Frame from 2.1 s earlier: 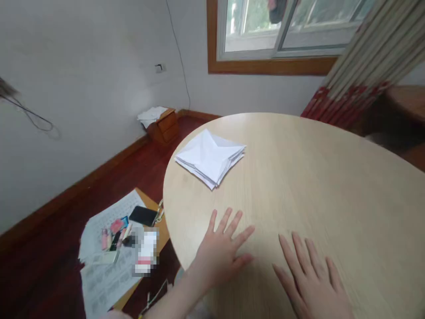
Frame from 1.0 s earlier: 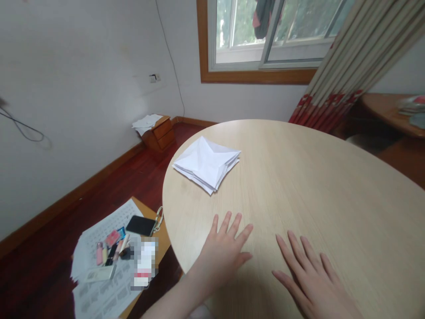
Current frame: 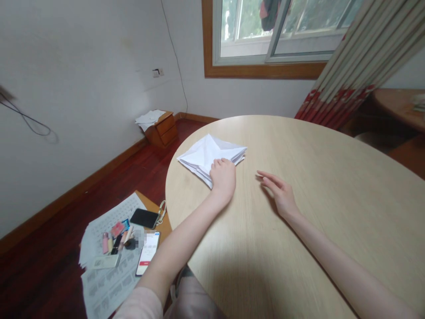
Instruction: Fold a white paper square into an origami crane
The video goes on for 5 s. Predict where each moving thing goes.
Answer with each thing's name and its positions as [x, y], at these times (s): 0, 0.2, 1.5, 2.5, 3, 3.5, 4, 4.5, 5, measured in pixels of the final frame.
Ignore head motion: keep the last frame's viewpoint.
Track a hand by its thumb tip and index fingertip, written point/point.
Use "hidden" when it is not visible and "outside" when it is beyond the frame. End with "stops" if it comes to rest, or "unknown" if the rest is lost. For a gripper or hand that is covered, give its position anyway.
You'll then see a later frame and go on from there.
white paper square: [212, 154] [212, 155] [268, 186] [279, 202] [279, 205] [285, 209] [293, 196] [291, 200] [289, 202]
left hand: [223, 165]/[223, 165] [228, 168]/[226, 164] [271, 220]/[270, 211] [265, 231]/[269, 205] [271, 247]/[275, 211] [263, 241]/[281, 220] [264, 196]/[257, 198] [257, 192]/[251, 198] [250, 193]/[246, 195]
right hand: [263, 178]/[257, 174] [261, 179]/[257, 175] [288, 212]/[278, 198] [288, 233]/[283, 205] [303, 237]/[280, 210] [305, 230]/[285, 217] [313, 213]/[305, 224] [314, 207]/[327, 227] [326, 202]/[333, 225]

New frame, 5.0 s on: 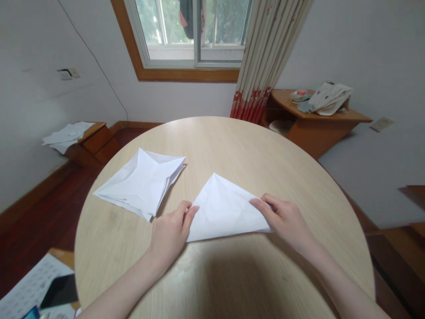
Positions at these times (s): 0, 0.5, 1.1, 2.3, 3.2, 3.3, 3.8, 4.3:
white paper square: [223, 213] [223, 214] [219, 215] [223, 200] [222, 197] [222, 197] [227, 187] [197, 201]
left hand: [192, 208]/[190, 211] [200, 217]/[205, 206] [222, 256]/[228, 225] [218, 212]/[212, 190] [214, 209]/[208, 189] [215, 209]/[208, 189] [214, 207]/[212, 183] [224, 214]/[232, 195]
right hand: [253, 199]/[264, 217] [249, 200]/[254, 212] [236, 215]/[227, 201] [249, 208]/[256, 184] [262, 203]/[267, 209] [261, 200]/[268, 213] [271, 183]/[271, 187] [269, 222]/[265, 222]

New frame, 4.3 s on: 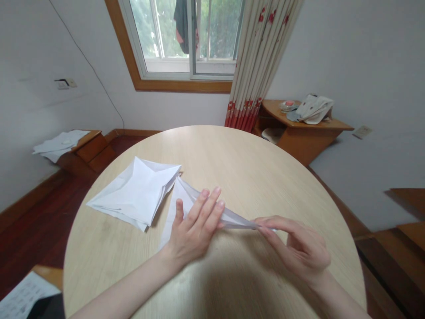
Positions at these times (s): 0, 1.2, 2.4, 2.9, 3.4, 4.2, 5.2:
white paper square: [193, 209] [186, 229] [206, 215] [210, 209] [211, 209] [211, 208] [212, 202]
left hand: [219, 221]/[226, 202] [206, 221]/[209, 224] [166, 191]/[168, 179] [197, 207]/[199, 191] [209, 218]/[206, 199] [211, 223]/[203, 195] [203, 215]/[200, 190]
right hand: [261, 228]/[257, 229] [244, 222]/[246, 227] [249, 210]/[253, 219] [249, 205]/[249, 204] [220, 217]/[217, 195] [220, 219]/[217, 197] [222, 212]/[225, 187]

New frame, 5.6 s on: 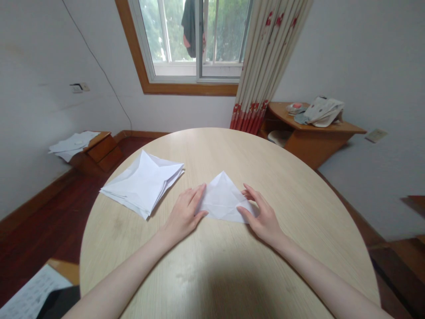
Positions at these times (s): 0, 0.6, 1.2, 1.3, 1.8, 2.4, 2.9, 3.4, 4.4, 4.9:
white paper square: [223, 200] [232, 204] [232, 212] [231, 212] [226, 213] [224, 215] [221, 222] [224, 231] [223, 216] [226, 209]
left hand: [207, 210]/[205, 185] [204, 212]/[213, 213] [214, 229]/[221, 223] [220, 235]/[222, 217] [212, 224]/[216, 202] [214, 222]/[214, 202] [213, 218]/[217, 215] [220, 224]/[220, 225] [195, 200]/[188, 203] [181, 189]/[181, 189]
right hand: [241, 206]/[243, 184] [245, 224]/[233, 223] [234, 227]/[224, 209] [233, 226]/[224, 207] [236, 221]/[229, 199] [233, 222]/[227, 200] [229, 216]/[221, 214] [232, 224]/[226, 225] [259, 199]/[260, 203] [281, 192]/[281, 197]

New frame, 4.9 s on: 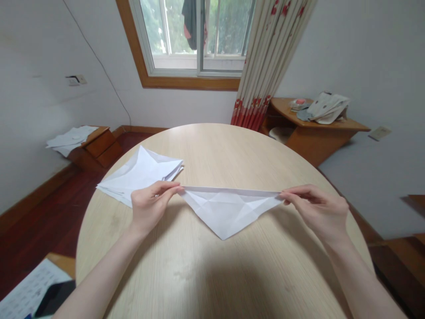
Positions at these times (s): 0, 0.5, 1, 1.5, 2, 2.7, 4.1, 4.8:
white paper square: [226, 207] [238, 214] [230, 219] [227, 226] [226, 225] [228, 222] [221, 213] [222, 216]
left hand: [179, 186]/[179, 186] [184, 180]/[181, 173] [189, 195]/[195, 191] [210, 221]/[219, 209] [222, 253]/[217, 205] [209, 221]/[216, 210] [213, 264]/[221, 208] [213, 263]/[221, 219]
right hand: [282, 190]/[282, 195] [282, 182]/[281, 181] [260, 191]/[259, 194] [232, 218]/[221, 206] [230, 228]/[225, 201] [254, 208]/[242, 187] [236, 235]/[224, 208] [241, 257]/[225, 212]

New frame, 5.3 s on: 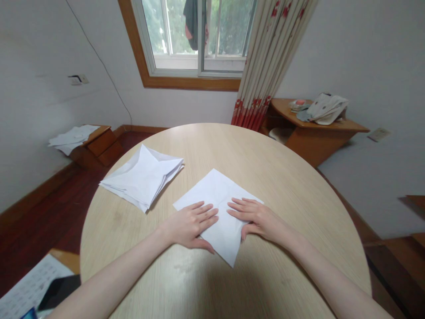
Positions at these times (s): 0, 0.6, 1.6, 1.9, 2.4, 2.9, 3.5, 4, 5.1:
white paper square: [221, 213] [220, 208] [220, 194] [221, 196] [220, 199] [219, 203] [218, 203] [219, 203] [219, 196]
left hand: [213, 253]/[220, 220] [209, 231]/[221, 216] [203, 207]/[205, 204] [202, 201]/[195, 199] [202, 201]/[192, 197] [204, 206]/[211, 203] [219, 215]/[210, 198] [211, 213]/[207, 194] [185, 209]/[182, 181]
right hand: [236, 236]/[224, 213] [236, 230]/[226, 211] [243, 205]/[238, 209] [240, 200]/[248, 208] [244, 198]/[248, 205] [240, 205]/[229, 203] [225, 215]/[220, 198] [235, 210]/[230, 191] [251, 204]/[255, 186]

